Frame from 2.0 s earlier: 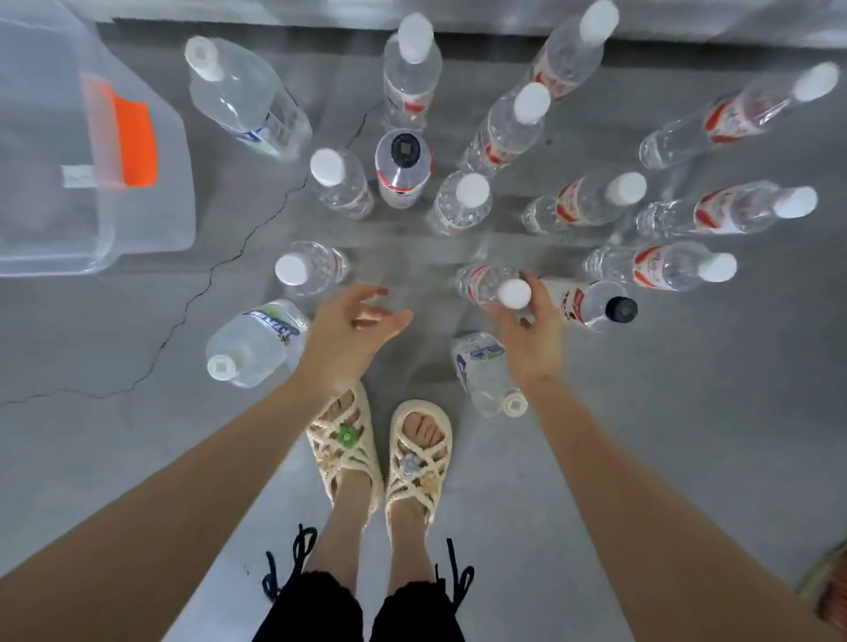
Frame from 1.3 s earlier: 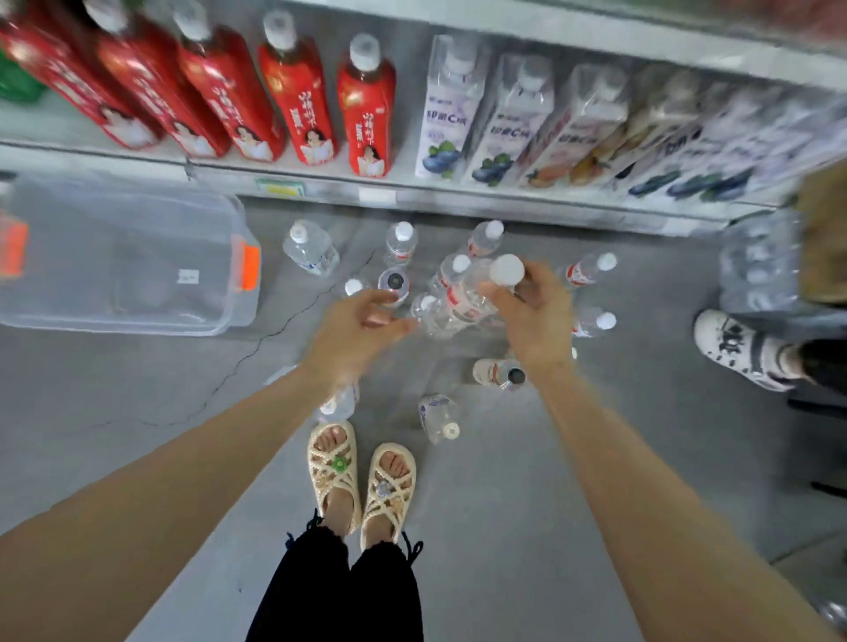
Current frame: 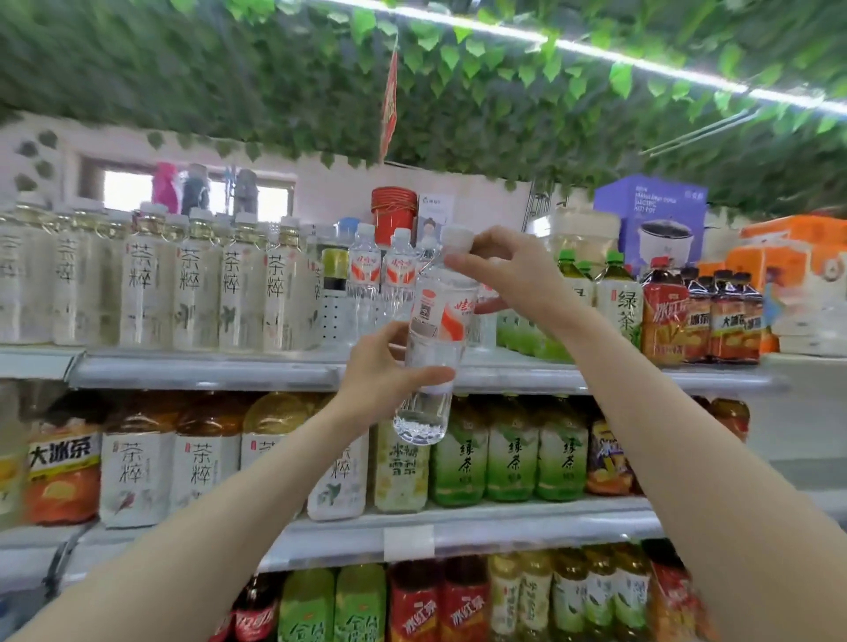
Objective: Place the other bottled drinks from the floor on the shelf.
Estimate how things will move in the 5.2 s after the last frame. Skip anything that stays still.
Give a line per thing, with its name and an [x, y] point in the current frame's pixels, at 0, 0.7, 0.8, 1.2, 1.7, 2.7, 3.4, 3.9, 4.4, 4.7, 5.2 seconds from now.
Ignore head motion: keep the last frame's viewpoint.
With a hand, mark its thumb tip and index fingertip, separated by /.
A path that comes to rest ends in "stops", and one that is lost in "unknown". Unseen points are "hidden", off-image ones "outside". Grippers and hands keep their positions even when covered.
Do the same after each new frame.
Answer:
clear water bottle with red label: [435, 338] [437, 281] [437, 287] [433, 305] [432, 304] [429, 305] [427, 294] stops
left hand: [455, 370]/[433, 330] [452, 293]/[446, 279] [451, 296]/[443, 284] [444, 302]/[439, 289] [433, 318]/[416, 307] [427, 318]/[414, 307] [442, 383]/[419, 351] outside outside outside outside
right hand: [443, 254]/[458, 250] [453, 247]/[457, 218] [451, 252]/[455, 227] [440, 263]/[448, 244] [443, 294]/[446, 277] [441, 296]/[448, 277] [466, 352]/[473, 338] outside outside outside outside

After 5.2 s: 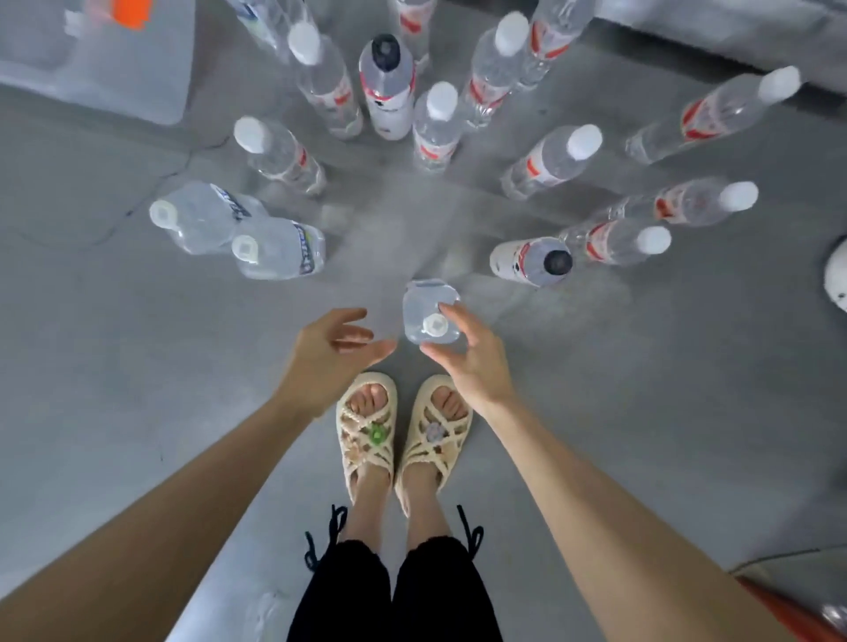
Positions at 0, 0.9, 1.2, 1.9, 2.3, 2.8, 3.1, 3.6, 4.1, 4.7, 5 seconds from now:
left hand: [391, 341]/[369, 307] [382, 391]/[261, 116] unknown

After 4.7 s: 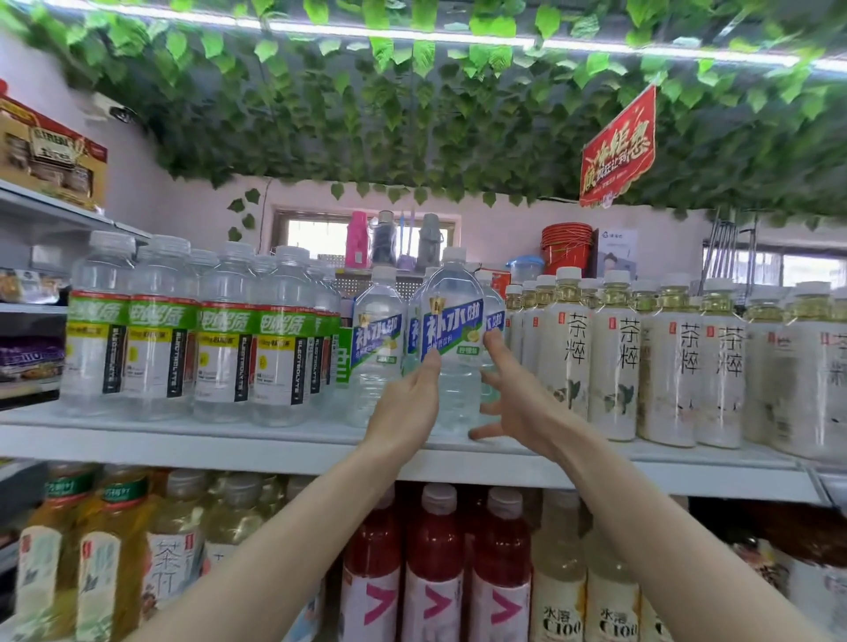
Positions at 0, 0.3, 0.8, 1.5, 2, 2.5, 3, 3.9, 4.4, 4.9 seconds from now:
large clear bottle with blue label: [450, 344] [441, 341] [435, 340] [431, 336] [435, 323] stops
left hand: [433, 342]/[436, 352] [420, 332]/[423, 351] [427, 334]/[429, 343] [426, 333]/[427, 343] [537, 367]/[523, 367] outside outside unknown
right hand: [489, 325]/[477, 330] [479, 322]/[467, 333] [469, 321]/[460, 331] [467, 319]/[454, 334] [587, 349]/[565, 358] outside outside unknown

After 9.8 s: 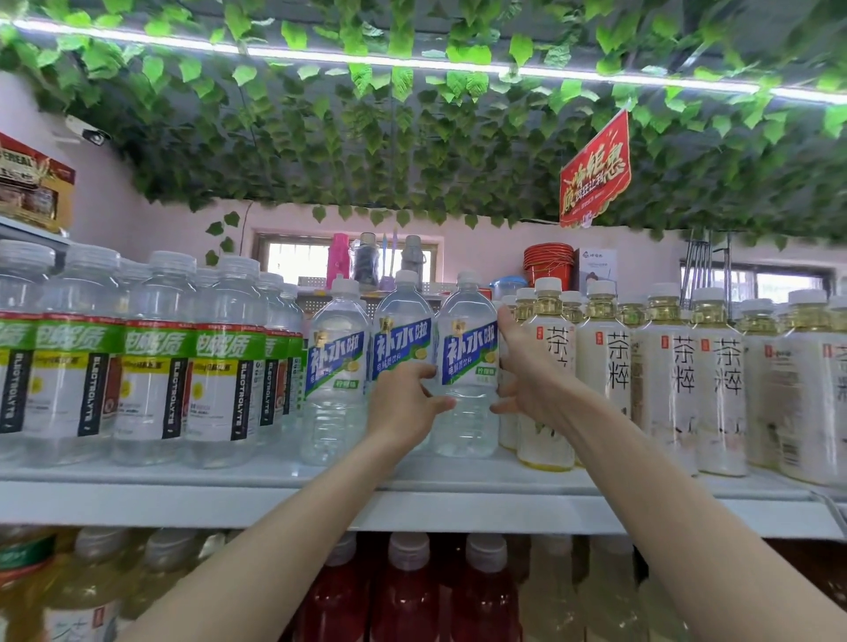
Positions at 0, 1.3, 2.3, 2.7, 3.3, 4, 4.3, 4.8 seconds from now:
left hand: [458, 392]/[436, 360] [561, 382]/[526, 355] outside unknown
right hand: [499, 306]/[480, 331] [616, 314]/[586, 330] outside unknown

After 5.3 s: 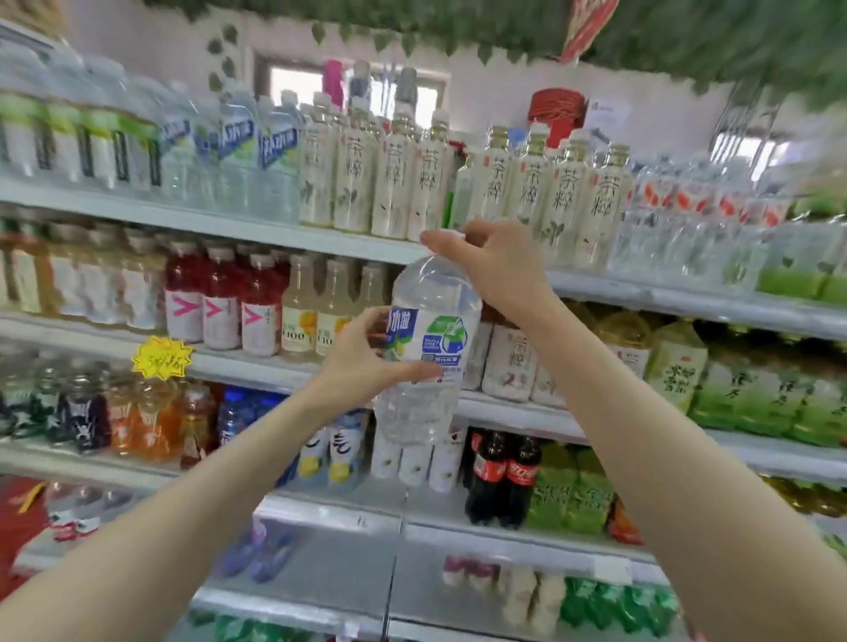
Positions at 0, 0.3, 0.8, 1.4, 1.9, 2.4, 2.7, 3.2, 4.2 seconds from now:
large clear bottle with blue label: [427, 344] [308, 239] [198, 128] [186, 134] [191, 140] [191, 141] [187, 140] [191, 141] [186, 127]
left hand: [440, 369]/[414, 319] [328, 259]/[308, 221] [230, 145]/[202, 116] [212, 156]/[192, 125] [210, 168]/[197, 138] [208, 193]/[207, 173] [210, 194]/[190, 195] [211, 188]/[196, 197] [264, 184]/[260, 163]
right hand: [421, 229]/[458, 270] [311, 126]/[345, 165] [185, 90]/[237, 66] [206, 105]/[229, 84] [220, 123]/[232, 90] [219, 178]/[241, 141] [221, 178]/[240, 140] [225, 179]/[250, 148] [308, 173]/[332, 156]

